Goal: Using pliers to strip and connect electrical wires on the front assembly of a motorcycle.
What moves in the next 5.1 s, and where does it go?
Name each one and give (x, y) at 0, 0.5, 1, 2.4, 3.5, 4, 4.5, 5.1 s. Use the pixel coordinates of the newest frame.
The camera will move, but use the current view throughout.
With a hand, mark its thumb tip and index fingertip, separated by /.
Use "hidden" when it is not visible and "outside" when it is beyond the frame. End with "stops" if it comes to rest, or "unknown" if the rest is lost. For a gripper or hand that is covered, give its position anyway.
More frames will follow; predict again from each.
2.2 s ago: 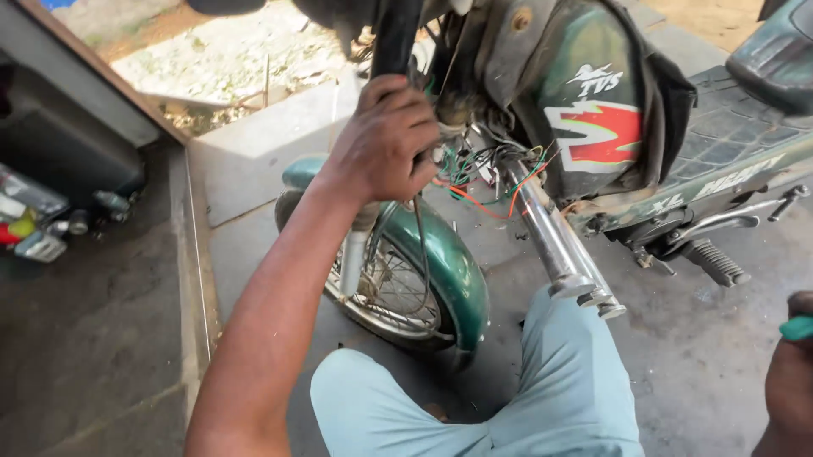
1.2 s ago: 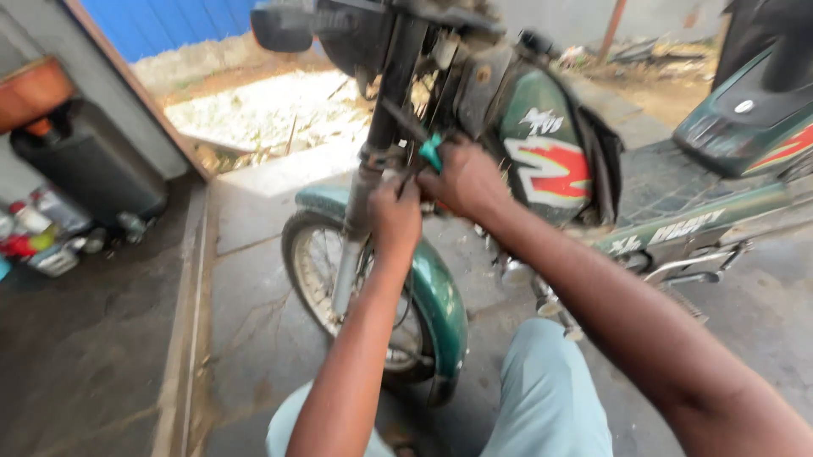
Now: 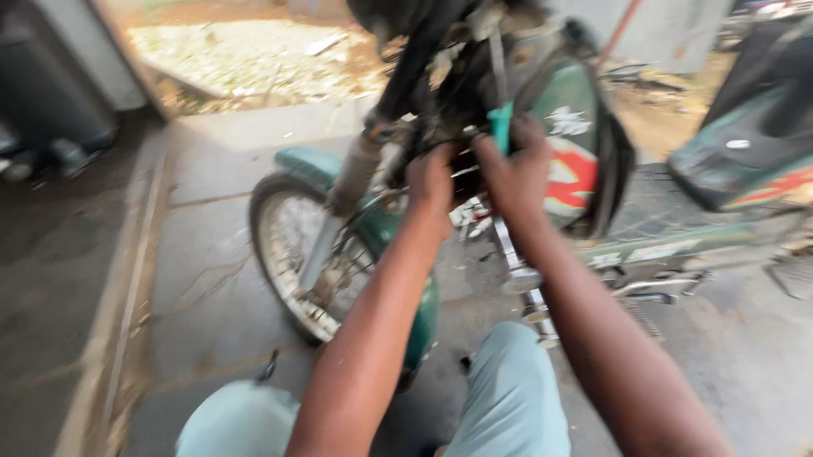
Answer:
green-handled pliers: (500, 112) (497, 111) (494, 113) (460, 351) (452, 209) (462, 179) (465, 188) (459, 182)
multicoloured wiring bundle: (464, 190) (433, 134) (427, 153) (467, 179) (480, 179) (485, 173) (495, 178) (488, 167)
left hand: (447, 147)/(460, 149) (418, 152)/(428, 151) (417, 161)/(420, 172) (453, 130)/(471, 116) (459, 127)/(461, 126) (460, 127)/(464, 126) (468, 152)/(460, 149) (451, 148)/(448, 145)
right hand: (484, 139)/(496, 135) (488, 148)/(492, 145) (482, 148)/(489, 133) (444, 390)/(441, 379) (442, 238)/(424, 222) (456, 201)/(441, 193) (464, 214)/(453, 205) (442, 216)/(430, 204)

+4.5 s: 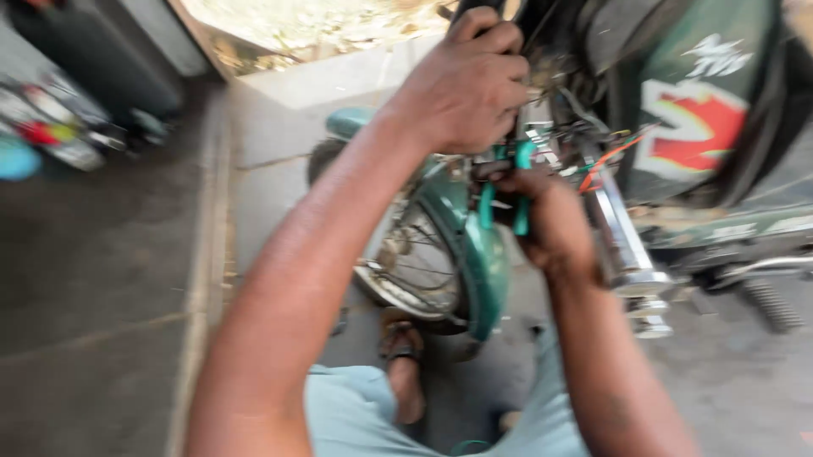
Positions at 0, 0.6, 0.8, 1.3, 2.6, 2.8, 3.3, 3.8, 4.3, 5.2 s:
green-handled pliers: (511, 155) (504, 148) (504, 144) (506, 148) (568, 373) (607, 393) (589, 401) (579, 406) (560, 403) (671, 410)
multicoloured wiring bundle: (549, 142) (541, 129) (542, 131) (552, 134) (542, 123) (542, 123) (553, 140) (529, 137) (526, 138) (518, 138)
left hand: (518, 111)/(508, 107) (497, 105)/(493, 102) (499, 108)/(493, 105) (504, 114)/(492, 108) (507, 82)/(504, 48) (505, 86)/(511, 48) (548, 91)/(554, 63) (502, 94)/(515, 92) (506, 97)/(516, 91) (448, 154)/(461, 128)
right hand: (508, 185)/(495, 174) (483, 188)/(469, 173) (482, 181)/(471, 170) (490, 197)/(486, 183) (564, 395)/(556, 391) (598, 413)/(590, 409) (580, 419)/(576, 418) (577, 427)/(565, 423) (557, 423)/(545, 416) (652, 429)/(644, 417)

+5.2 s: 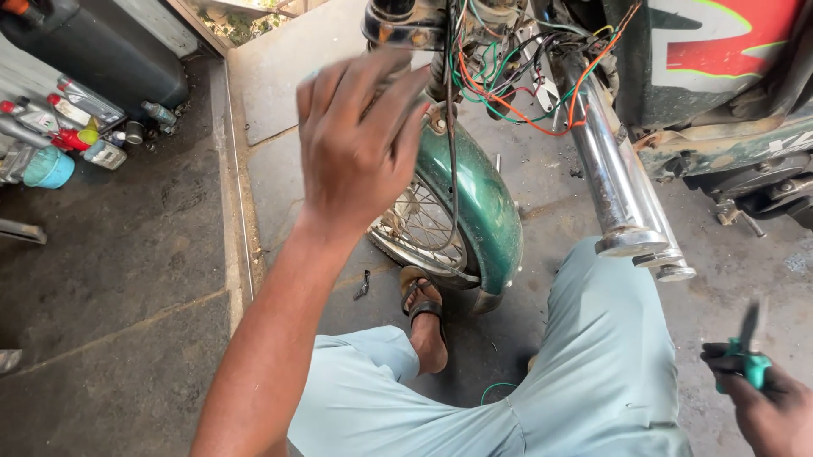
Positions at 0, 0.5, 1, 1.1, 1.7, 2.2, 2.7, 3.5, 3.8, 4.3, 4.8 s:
green-handled pliers: (747, 355) (767, 369) (487, 338) (486, 330) (484, 334) (487, 334) (488, 335) (482, 341) (484, 338) stops
multicoloured wiring bundle: (506, 79) (506, 79) (506, 79) (506, 79) (513, 62) (515, 62) (517, 62) (519, 65) (513, 64) (523, 66) (520, 65)
left hand: (419, 107)/(423, 74) (304, 283)/(260, 237) (473, 60)/(446, 26) (477, 37)/(456, 13) (473, 3)/(469, 15) (435, 3)/(430, 3) (468, 38)/(478, 7) (482, 47)/(478, 26) (457, 38)/(455, 18) (503, 30)/(495, 12) (466, 31)/outside
right hand: (722, 376)/(713, 364) (730, 372)/(740, 366) (491, 372)/(484, 357) (491, 370)/(484, 355) (493, 368)/(483, 352) (496, 371)/(485, 356) (497, 371)/(487, 356) (491, 376)/(481, 362) (493, 374)/(482, 358) stops

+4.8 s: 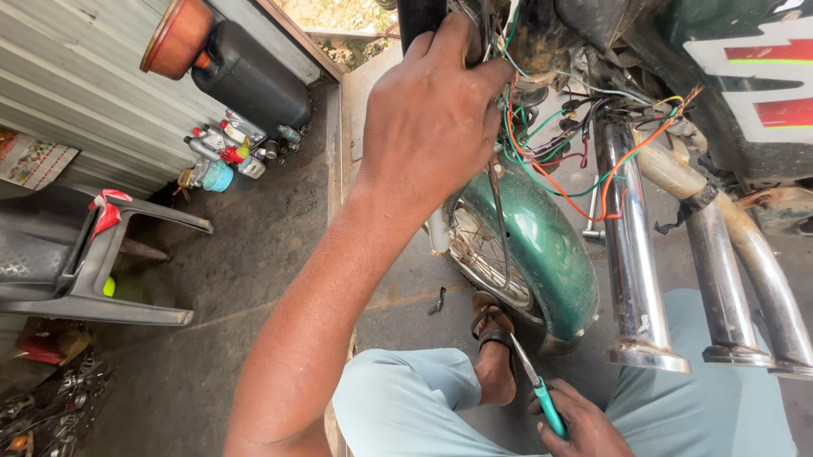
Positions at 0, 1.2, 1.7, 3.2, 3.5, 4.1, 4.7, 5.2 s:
green-handled pliers: (539, 386) (539, 381) (546, 370) (678, 395) (676, 428) (575, 422) (649, 445) (689, 449)
small grey rag: hidden hidden hidden hidden hidden (358, 438) (509, 449) outside
multicoloured wiring bundle: (541, 131) (570, 140) (579, 112) hidden hidden hidden hidden hidden
left hand: (482, 102)/(505, 70) (536, 18)/(543, 10) (543, 47)/(556, 3) unknown
right hand: (543, 427)/(534, 405) (541, 421)/(536, 402) (549, 409)/(545, 394) outside/(668, 440) outside (576, 450)/(599, 434) outside outside

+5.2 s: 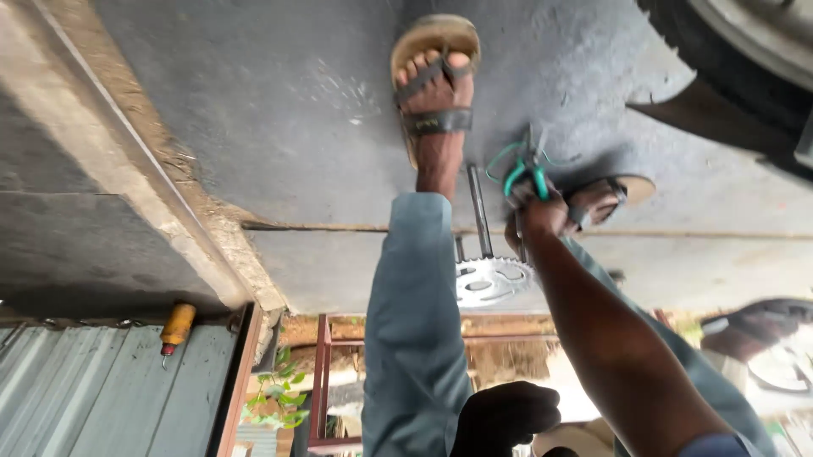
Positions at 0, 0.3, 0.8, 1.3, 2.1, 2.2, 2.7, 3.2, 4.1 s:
green-handled pliers: (528, 165) (530, 178) (492, 248) (461, 190) hidden hidden outside outside outside
small grey rag: (521, 194) (485, 287) outside hidden hidden hidden hidden hidden outside
left hand: (597, 361)/(550, 283) (493, 344)/(442, 302) (399, 328)/(390, 316) (458, 431)/(466, 361) unknown
right hand: (535, 210)/(540, 205) (541, 227)/(535, 225) (532, 289)/(517, 282) (546, 293)/(524, 269) unknown

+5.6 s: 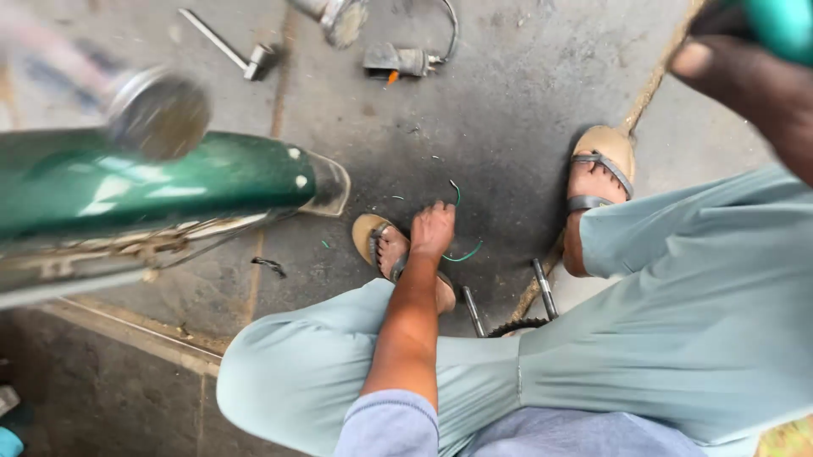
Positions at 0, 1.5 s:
green-handled pliers: (775, 25) outside
short green wire piece: (457, 258) (478, 157)
left hand: (449, 216)/(448, 215) (393, 157)/(395, 136)
right hand: (667, 59)/(650, 39) outside

